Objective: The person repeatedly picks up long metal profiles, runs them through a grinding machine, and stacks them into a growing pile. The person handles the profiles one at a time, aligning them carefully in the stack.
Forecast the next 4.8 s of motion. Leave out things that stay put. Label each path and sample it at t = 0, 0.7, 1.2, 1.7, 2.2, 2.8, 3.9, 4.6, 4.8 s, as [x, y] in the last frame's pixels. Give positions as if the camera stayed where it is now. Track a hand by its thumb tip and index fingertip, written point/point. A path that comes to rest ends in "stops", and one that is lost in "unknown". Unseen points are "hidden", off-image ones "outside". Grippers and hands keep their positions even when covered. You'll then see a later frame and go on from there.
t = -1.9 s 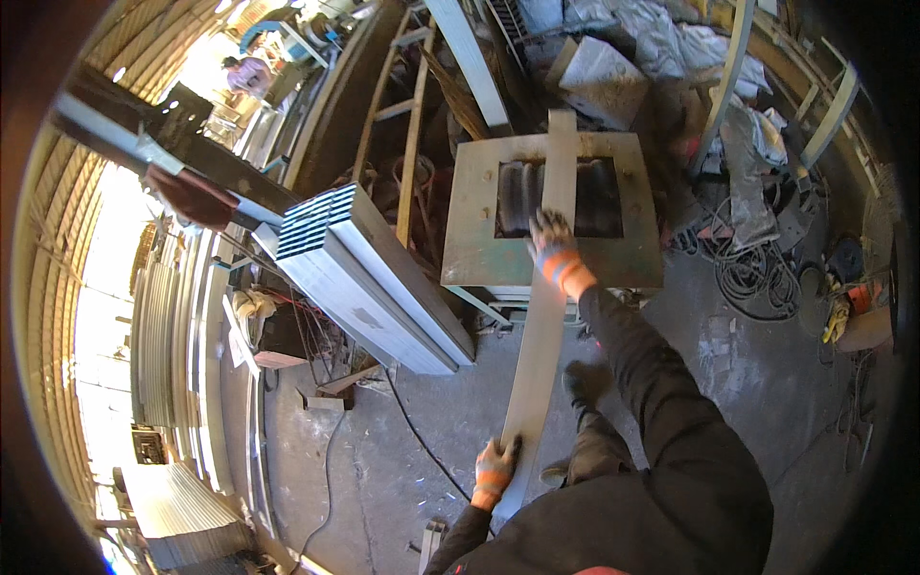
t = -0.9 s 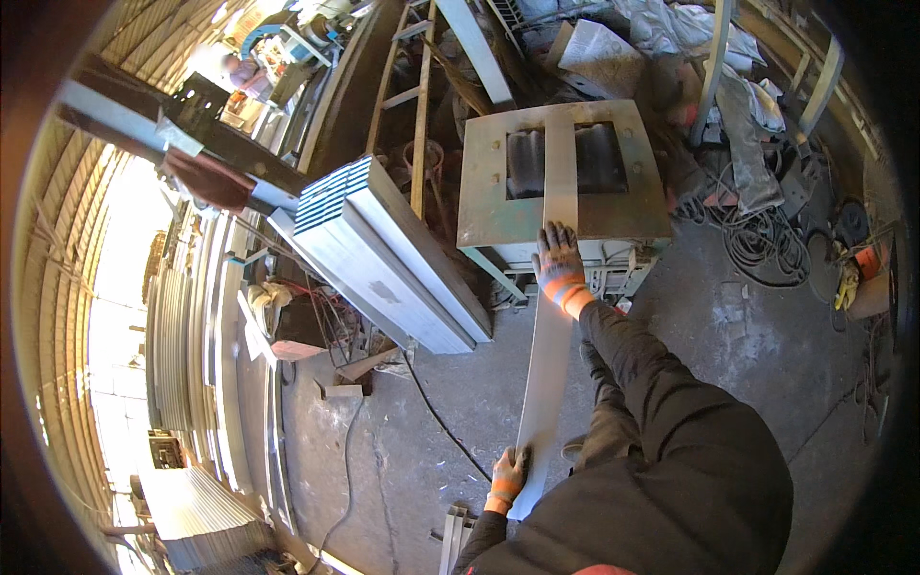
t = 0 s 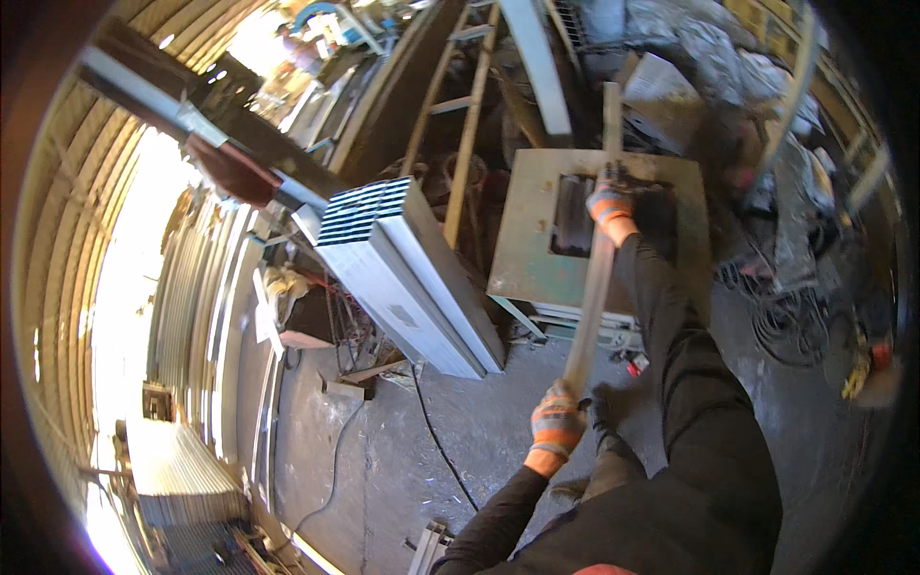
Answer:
pair of long metal profiles: [598, 273] [581, 373] [568, 424] [605, 283] [614, 266] [582, 414] [595, 296] [550, 451] [548, 467]
left hand: [584, 405]/[564, 392] [538, 520]/[517, 509] [506, 563]/[494, 540] [580, 402]/[552, 402] [590, 397]/[567, 399] [530, 547]/[514, 536] [563, 442]/[543, 426] [492, 566]/[480, 557] outside/[478, 570]
right hand: [601, 192]/[603, 167] [579, 309]/[594, 274] [573, 388]/[592, 355] [586, 212]/[601, 188] [604, 208]/[616, 187] [568, 379]/[584, 347] [597, 232]/[608, 206] [534, 458]/[567, 427] [526, 480]/[547, 463]

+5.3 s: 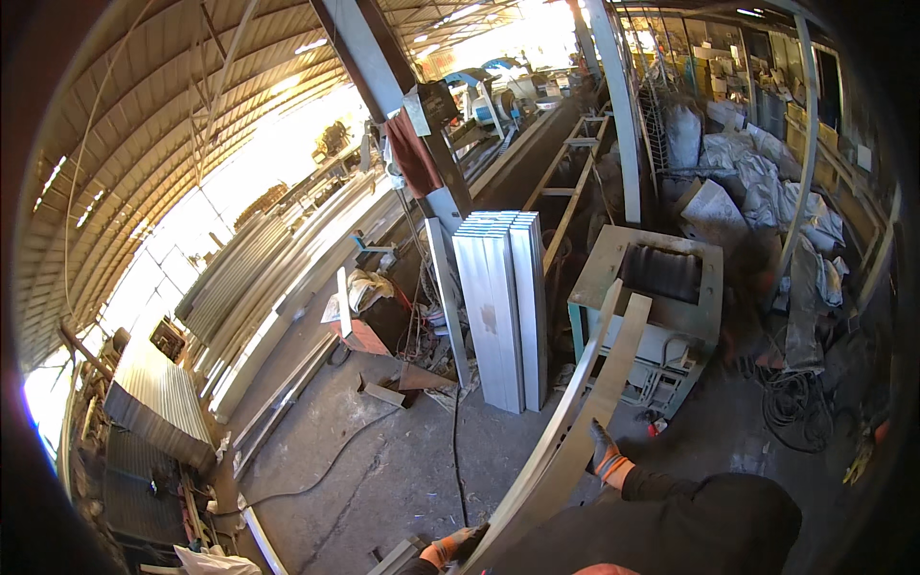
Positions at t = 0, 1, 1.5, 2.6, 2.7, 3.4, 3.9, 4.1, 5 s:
pair of long metal profiles: [572, 428] [563, 417] [617, 369] [636, 345] [632, 353] [591, 438] [611, 384] [629, 349] [650, 306]
left hand: [489, 529]/[491, 539] [499, 544]/[478, 544] [562, 462]/[548, 476] [599, 406]/[592, 421] [594, 414]/[587, 429] [510, 537]/[494, 540] [534, 482]/[525, 477] [567, 455]/[557, 461] [614, 381]/[602, 394]
right hand: [595, 421]/[579, 425] [587, 408]/[569, 406] [623, 328]/[639, 307] [642, 294]/[650, 280] [639, 301]/[648, 285] [591, 407]/[618, 373] [640, 343]/[645, 332] [648, 322]/[656, 300] [647, 275]/[653, 262]

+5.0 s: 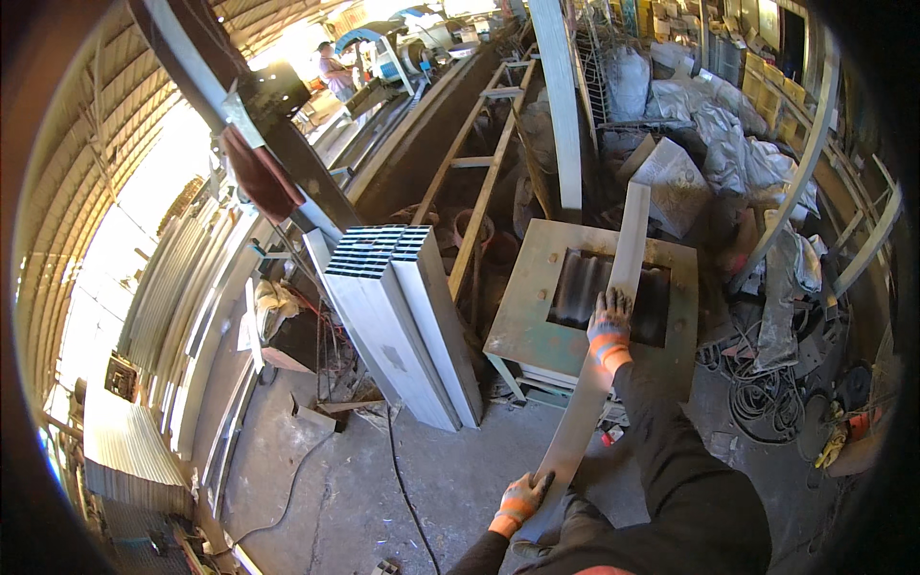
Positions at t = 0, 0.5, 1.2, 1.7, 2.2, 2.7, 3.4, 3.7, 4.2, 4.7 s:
pair of long metal profiles: [599, 367] [549, 491] [287, 574] [527, 448] [596, 371] [590, 375] [542, 499] [554, 472] [604, 357] [603, 363]
left hand: [549, 476]/[536, 482] outside unknown
right hand: [595, 313]/[603, 292] [540, 451]/[557, 426] outside/[340, 561] [547, 419]/[547, 409] [595, 294]/[613, 277] [592, 307]/[608, 285] [532, 471]/[562, 440] [562, 428]/[592, 392] [594, 299]/[605, 277] [595, 308]/[604, 288]

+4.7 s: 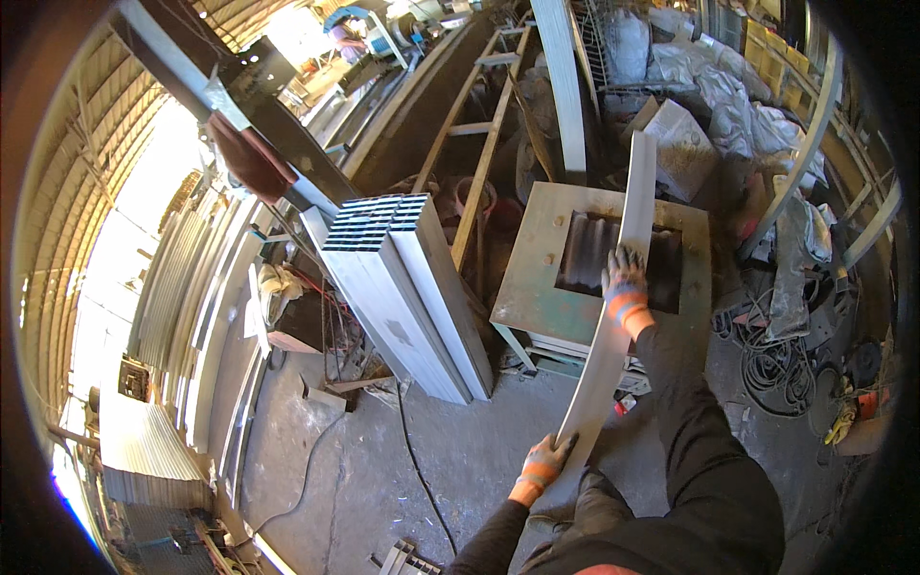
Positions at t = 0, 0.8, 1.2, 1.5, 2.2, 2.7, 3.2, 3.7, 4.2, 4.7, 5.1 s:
pair of long metal profiles: [615, 331] [552, 496] [515, 530] [468, 506] [463, 543] [347, 339] [405, 316] [415, 283] [440, 296] [421, 304] hidden
left hand: [571, 440]/[558, 442] outside outside outside outside [292, 384]/[273, 324] [391, 336]/[375, 299] [388, 294]/[383, 270] [338, 291]/[331, 276] [348, 273]/[351, 254] [353, 269]/[352, 253]
right hand: [605, 272]/[614, 252] [544, 483]/[586, 460] [545, 528]/[536, 516] [518, 520]/[502, 508] [490, 531]/[474, 487] [365, 410]/[369, 389] [403, 349]/[408, 326] [424, 309]/[432, 295] [437, 295]/[452, 287] [425, 280]/[435, 258] [429, 275]/[432, 276]

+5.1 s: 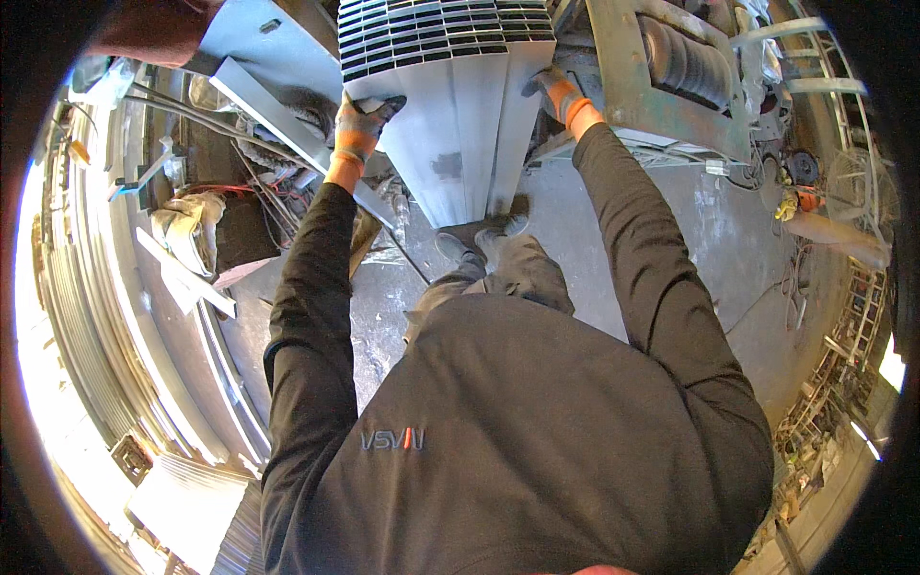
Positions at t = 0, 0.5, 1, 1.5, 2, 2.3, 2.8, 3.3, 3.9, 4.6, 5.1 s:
upright bundle of metal profiles: [451, 115] [444, 114] [447, 98] [460, 79] [464, 69] [462, 61] [460, 66] [460, 59] [462, 68] stops
left hand: [396, 100]/[375, 78] [390, 96]/[373, 78] [373, 89]/[375, 80] [473, 86]/[439, 15] unknown
right hand: [524, 80]/[521, 80] [526, 81]/[522, 82] [527, 76]/[521, 85] [554, 2]/outside outside outside outside outside outside [497, 0]/outside [499, 10]/outside

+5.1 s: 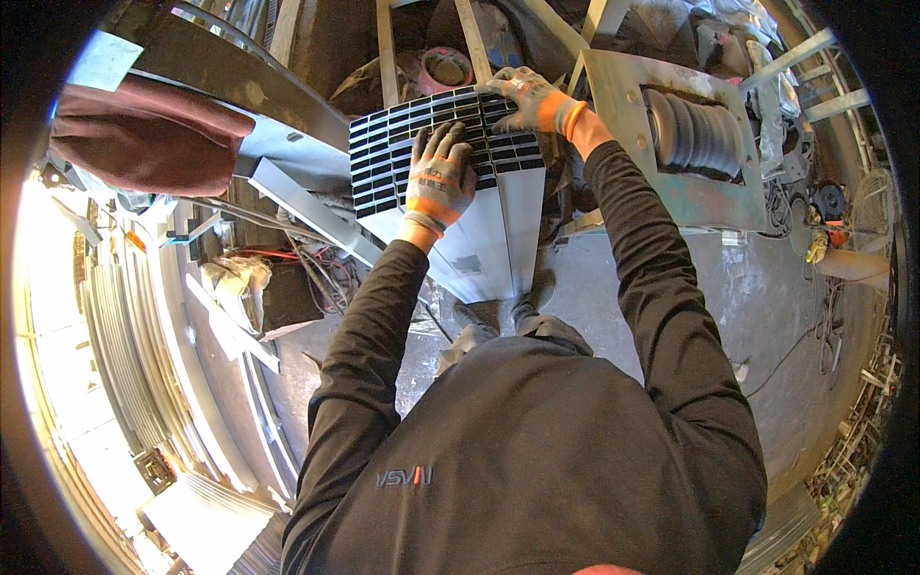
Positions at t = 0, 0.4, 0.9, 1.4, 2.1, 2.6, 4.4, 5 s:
left hand: [468, 165]/[469, 146] [470, 165]/[469, 147] [468, 164]/[471, 142] [329, 198]/[347, 185] [348, 186]/[375, 174] [374, 183]/[388, 174] [443, 134]/[417, 99] [433, 142]/[417, 101]
right hand: [494, 126]/[474, 87] [497, 136]/[475, 89] [497, 144]/[482, 87] [538, 171]/[536, 155] [540, 180]/[539, 163] [562, 154]/[552, 148] [505, 118]/[508, 88] [498, 122]/[496, 100]

